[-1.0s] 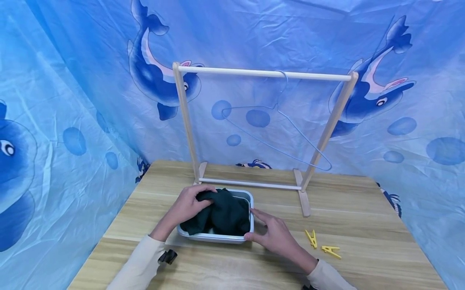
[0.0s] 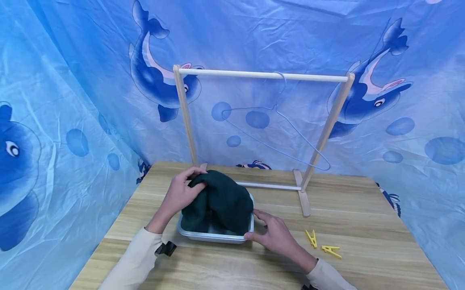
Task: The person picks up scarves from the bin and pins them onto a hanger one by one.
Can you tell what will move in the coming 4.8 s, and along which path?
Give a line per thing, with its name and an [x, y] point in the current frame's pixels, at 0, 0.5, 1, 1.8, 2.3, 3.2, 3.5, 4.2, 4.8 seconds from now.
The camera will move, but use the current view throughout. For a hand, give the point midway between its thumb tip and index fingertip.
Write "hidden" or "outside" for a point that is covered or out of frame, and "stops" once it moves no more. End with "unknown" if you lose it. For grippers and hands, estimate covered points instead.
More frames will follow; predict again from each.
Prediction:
dark green scarf: [218, 200] [219, 192] [220, 191] [226, 192] [229, 191] [230, 191] [230, 191] [233, 184] [233, 181]
light blue wire hanger: [274, 129] [274, 129] [274, 129] [274, 129] [274, 129] [281, 125] [285, 120] [288, 130] [277, 145]
left hand: [203, 179] [200, 171] [200, 170] [207, 170] [212, 169] [212, 167] [212, 167] [211, 159] [209, 152]
right hand: [244, 223] [254, 219] [270, 197] [300, 136] [296, 133] [307, 126] [313, 121] [321, 132] [309, 145]

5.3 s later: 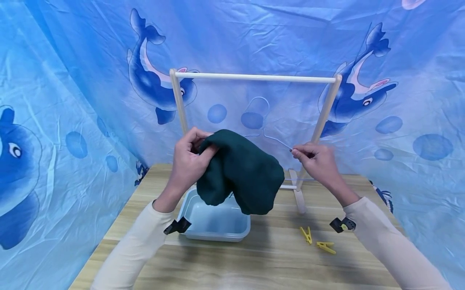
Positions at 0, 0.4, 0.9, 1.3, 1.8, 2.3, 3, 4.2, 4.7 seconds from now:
dark green scarf: [239, 169] [247, 170] [247, 170] [248, 172] [244, 179] [241, 180] [242, 183] [238, 187] [242, 187]
light blue wire hanger: [260, 153] [257, 157] [250, 158] [246, 158] [243, 162] [245, 159] [241, 161] [235, 161] [235, 163]
left hand: [212, 142] [219, 141] [226, 143] [228, 143] [229, 151] [226, 155] [229, 162] [226, 157] [231, 162]
right hand: [290, 152] [284, 155] [279, 159] [275, 161] [273, 163] [275, 160] [271, 164] stops

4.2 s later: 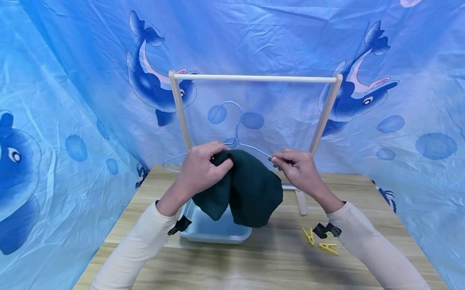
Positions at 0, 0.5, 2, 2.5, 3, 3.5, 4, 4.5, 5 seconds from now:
dark green scarf: [240, 187] [243, 187] [237, 193] [240, 194] [244, 192] [245, 191] [245, 193] [244, 191] [242, 198]
light blue wire hanger: [235, 161] [236, 163] [236, 168] [236, 168] [232, 169] stops
left hand: [227, 158] [232, 162] [227, 154] [232, 162] [231, 163] [236, 165] [236, 173] [231, 170] [236, 168]
right hand: [269, 160] [269, 163] [268, 168] [268, 170] [263, 172] [265, 171] [265, 171] [263, 172] [262, 174]

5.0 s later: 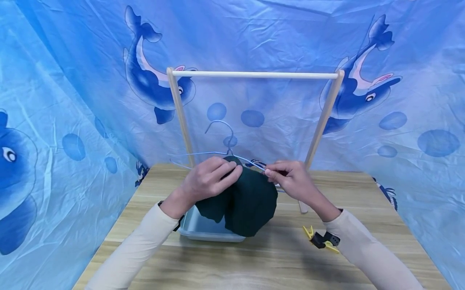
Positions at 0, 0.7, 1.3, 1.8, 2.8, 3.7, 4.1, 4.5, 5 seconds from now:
dark green scarf: [239, 198] [244, 196] [240, 203] [241, 204] [239, 208] [235, 208] [239, 208] [242, 205] [248, 203]
light blue wire hanger: [228, 169] [230, 168] [229, 175] [226, 179] [223, 183] [224, 181] [224, 178] [228, 176] [231, 176]
left hand: [234, 168] [237, 174] [238, 175] [234, 180] [235, 189] [234, 183] [242, 189] [239, 183] [225, 191]
right hand: [261, 173] [263, 173] [261, 176] [260, 180] [258, 183] [258, 180] [257, 177] [260, 176] [264, 176]

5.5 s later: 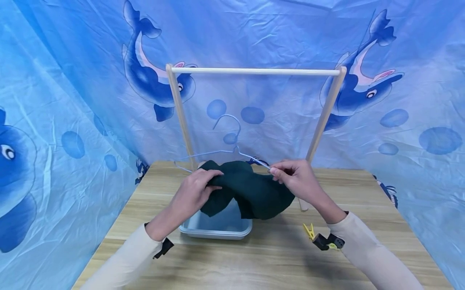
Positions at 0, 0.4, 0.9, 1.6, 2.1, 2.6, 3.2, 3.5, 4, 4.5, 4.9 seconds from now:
dark green scarf: [244, 189] [241, 192] [234, 193] [231, 192] [232, 197] [233, 199] [230, 203] [233, 207] [237, 202] stops
light blue wire hanger: [235, 167] [233, 170] [231, 169] [224, 169] [223, 173] stops
left hand: [217, 182] [215, 171] [211, 166] [217, 169] [221, 180] [232, 192] [229, 181] [236, 189] [234, 185] [216, 194] [219, 199]
right hand: [267, 172] [264, 174] [265, 172] [260, 172] [259, 174] [259, 174] [258, 172] [257, 171] [261, 172] stops

